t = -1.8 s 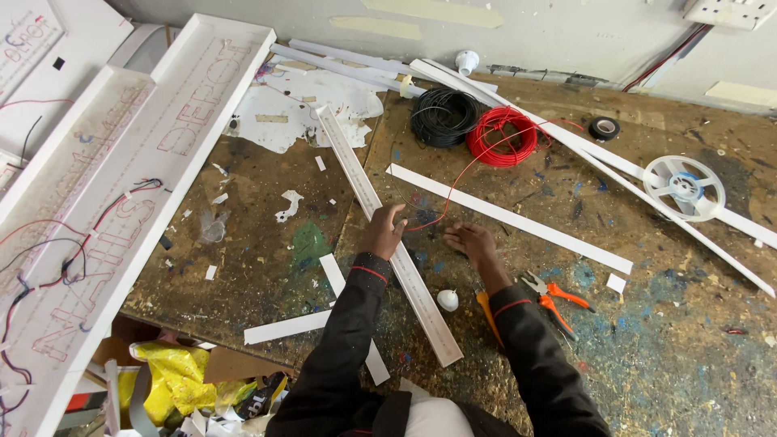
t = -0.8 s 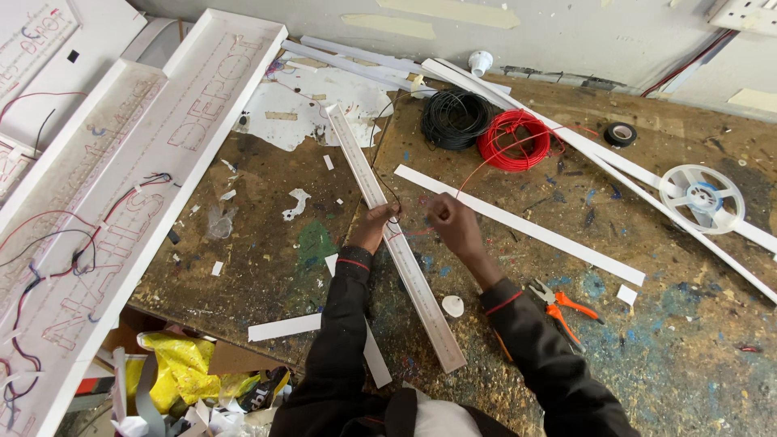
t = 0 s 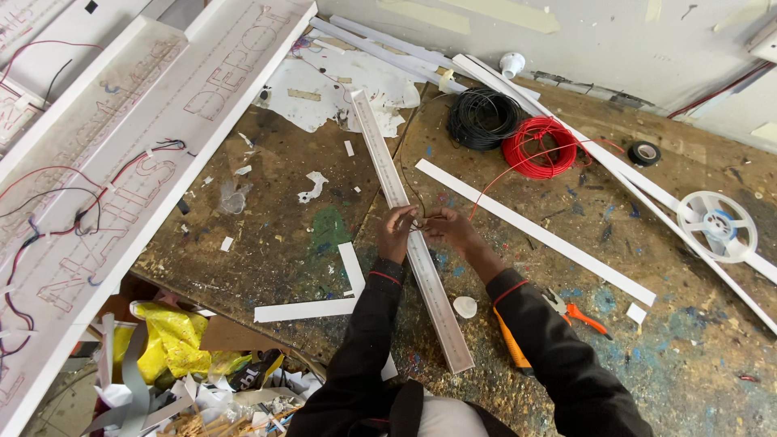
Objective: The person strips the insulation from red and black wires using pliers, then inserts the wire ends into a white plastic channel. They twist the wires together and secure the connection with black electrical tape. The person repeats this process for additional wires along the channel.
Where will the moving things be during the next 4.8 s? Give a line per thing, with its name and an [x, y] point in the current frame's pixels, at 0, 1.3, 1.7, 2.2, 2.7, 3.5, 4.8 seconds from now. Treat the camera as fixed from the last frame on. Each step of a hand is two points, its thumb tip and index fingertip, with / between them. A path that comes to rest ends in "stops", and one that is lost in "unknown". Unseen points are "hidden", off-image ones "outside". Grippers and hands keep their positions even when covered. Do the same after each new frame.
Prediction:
left hand: [416, 206]/[421, 200] [437, 226]/[436, 219] [439, 224]/[436, 218] [436, 229]/[438, 226] [431, 232]/[449, 212] [434, 230]/[440, 219] [436, 224]/[440, 214]
right hand: [415, 220]/[415, 214] [429, 217]/[428, 216] [427, 222]/[425, 220] [426, 234]/[432, 229] [439, 227]/[437, 221] [440, 220]/[436, 226] [435, 219]/[433, 222]

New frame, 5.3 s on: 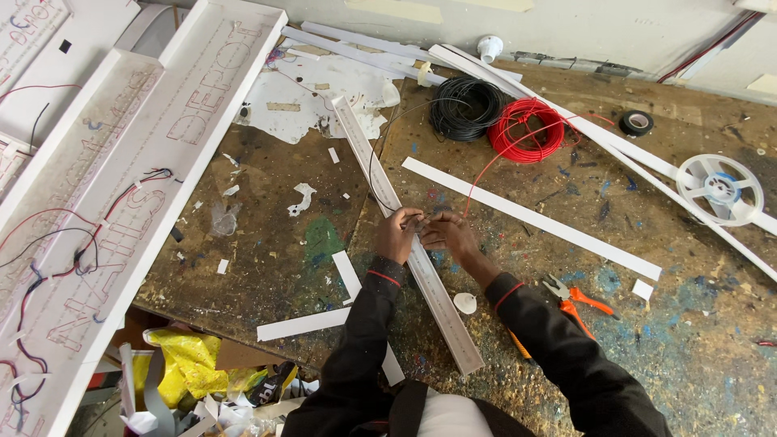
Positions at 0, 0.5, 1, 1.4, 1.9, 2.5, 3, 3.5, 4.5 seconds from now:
black wire: [370, 168] [389, 171] [373, 172] [370, 171] [378, 168] [387, 172] [382, 172] [384, 174] [382, 181]
right hand: [423, 221]/[426, 222] [433, 213]/[432, 219] [428, 213]/[433, 211] [416, 216]/[414, 224] [421, 229]/[417, 242] [417, 236]/[426, 238] [435, 221]/[435, 226] [433, 231]/[420, 223] [428, 232]/[433, 232]

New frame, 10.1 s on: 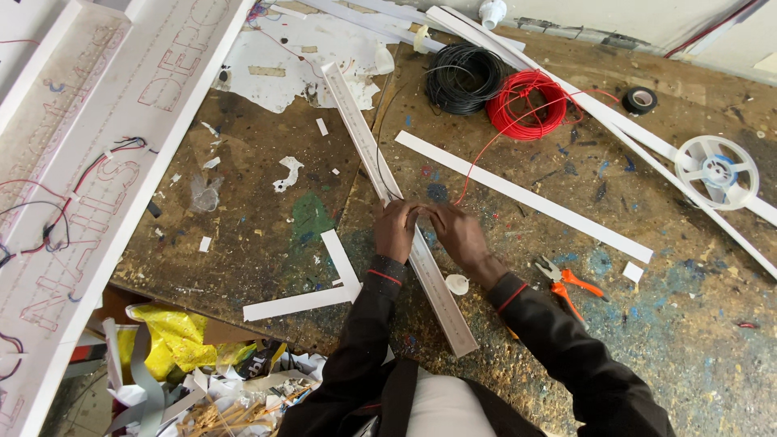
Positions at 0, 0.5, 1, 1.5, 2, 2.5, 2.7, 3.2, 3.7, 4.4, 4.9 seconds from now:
small piece of black tape: [153, 209] [153, 209] [153, 209] [153, 209] [153, 209] [153, 209] [153, 209] [150, 213] [139, 201] [421, 269] [419, 292]
black wire: [378, 152] [376, 128] [375, 131] [373, 149] [383, 160] stops
left hand: [420, 207]/[420, 202] [416, 203]/[420, 198] [424, 207]/[425, 205] [415, 209]/[422, 203] [297, 207]/[304, 196] [146, 215]/[138, 218] [148, 209]/[134, 223] [151, 206]/[128, 221] [134, 201]/[141, 196] [400, 299]/[403, 297] [417, 304]/[414, 287]
right hand: [420, 218]/[422, 214] [422, 210]/[423, 215] [425, 210]/[422, 216] [424, 224]/[420, 230] [431, 242]/[432, 233] [403, 277]/[398, 271] [389, 298]/[385, 294] [389, 297]/[387, 296] [388, 298]/[387, 299] [406, 272]/[396, 289] [407, 310]/[403, 321]

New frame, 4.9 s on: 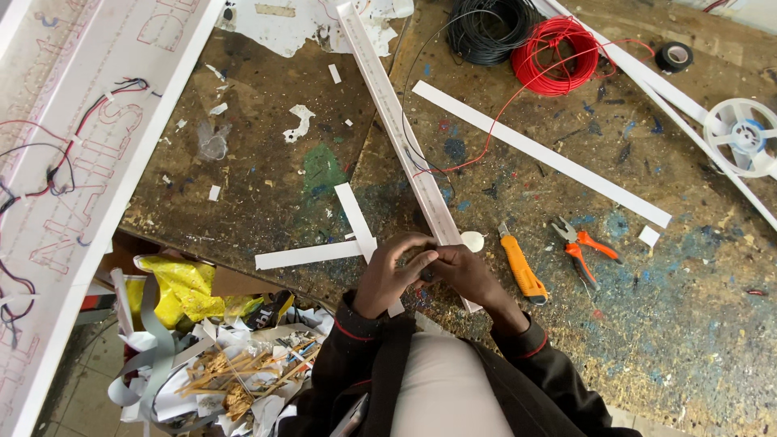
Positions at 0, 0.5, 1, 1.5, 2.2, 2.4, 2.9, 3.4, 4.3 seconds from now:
small piece of black tape: [431, 249] [402, 224] [400, 227] [389, 210] [403, 206] [411, 206] [422, 235] [393, 217] [451, 228]
left hand: [432, 257]/[429, 241] [406, 229]/[409, 222] [409, 229]/[409, 229] [397, 213]/[399, 216] [412, 205]/[415, 213] [421, 218]/[422, 223] [423, 234]/[421, 237] [394, 227]/[394, 242] [444, 222]/[458, 231]
right hand: [419, 264]/[415, 275] [415, 266]/[410, 243] [421, 271]/[424, 259] [437, 263]/[441, 269] [444, 280]/[440, 275] [448, 253]/[451, 225] [425, 252]/[417, 260] [408, 268]/[409, 224] [452, 250]/[451, 247]

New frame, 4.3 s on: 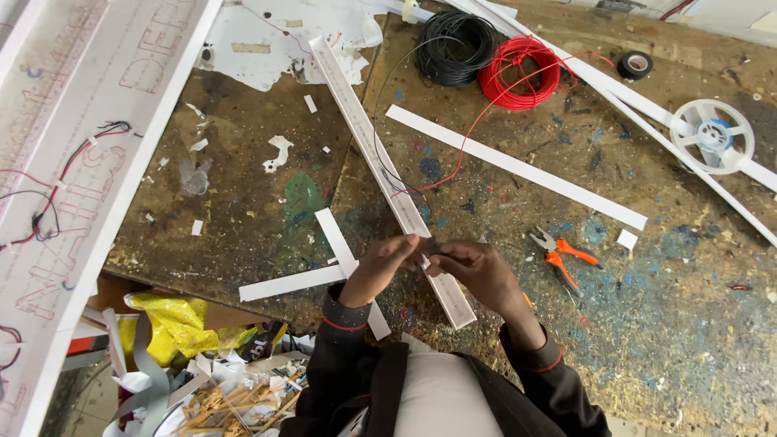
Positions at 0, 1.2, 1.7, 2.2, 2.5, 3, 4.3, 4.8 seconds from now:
black electrical tape roll: [635, 66] [643, 53] [505, 176] [443, 254] [437, 258] [424, 253] [449, 236] [454, 252]
left hand: [417, 243]/[435, 250] [333, 214]/[327, 204] [428, 221]/[431, 205] [432, 264]/[441, 243] [424, 268]/[429, 263] [411, 262]/[409, 276] [367, 274]/[360, 253] [381, 254]/[387, 230]
right hand: [428, 270]/[427, 267] [623, 49]/[642, 42] [528, 169]/[506, 177] [455, 245]/[441, 262] [450, 244]/[437, 268] [437, 240]/[430, 264] [461, 232]/[446, 231] [465, 263]/[455, 260]

